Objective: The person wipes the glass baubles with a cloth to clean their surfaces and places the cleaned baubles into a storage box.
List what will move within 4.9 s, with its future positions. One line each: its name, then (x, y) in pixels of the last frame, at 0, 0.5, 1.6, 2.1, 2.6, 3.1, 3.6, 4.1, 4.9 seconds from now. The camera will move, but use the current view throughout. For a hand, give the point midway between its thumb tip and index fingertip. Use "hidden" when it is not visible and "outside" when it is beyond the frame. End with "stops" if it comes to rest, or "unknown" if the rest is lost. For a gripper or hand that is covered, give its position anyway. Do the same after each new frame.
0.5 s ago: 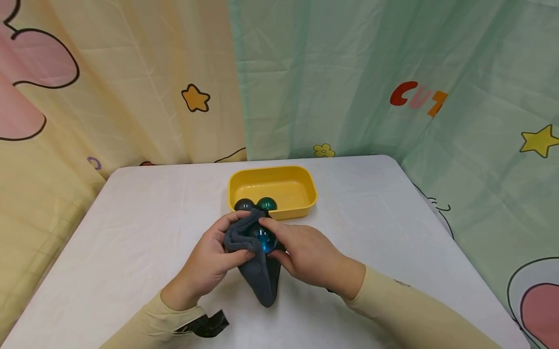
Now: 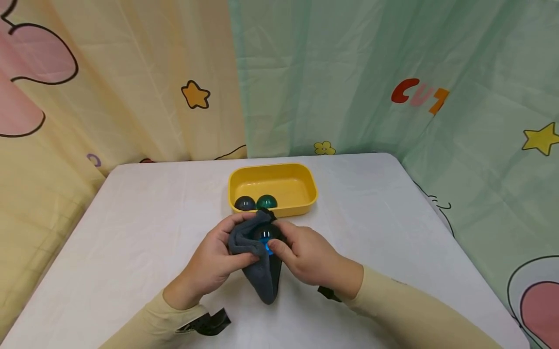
blue glass bauble: (269, 239) (265, 236) (267, 240) (264, 235) (267, 238) (265, 236) (260, 235) (261, 237) (293, 188)
dark gray cloth: (256, 255) (255, 255) (257, 258) (254, 253) (255, 255) (254, 257) (251, 255) (248, 258) (179, 218)
left hand: (255, 236) (253, 234) (256, 238) (252, 232) (255, 236) (253, 234) (247, 232) (248, 236) (182, 205)
right hand: (264, 239) (265, 239) (267, 244) (262, 238) (263, 238) (263, 240) (257, 237) (258, 238) (292, 189)

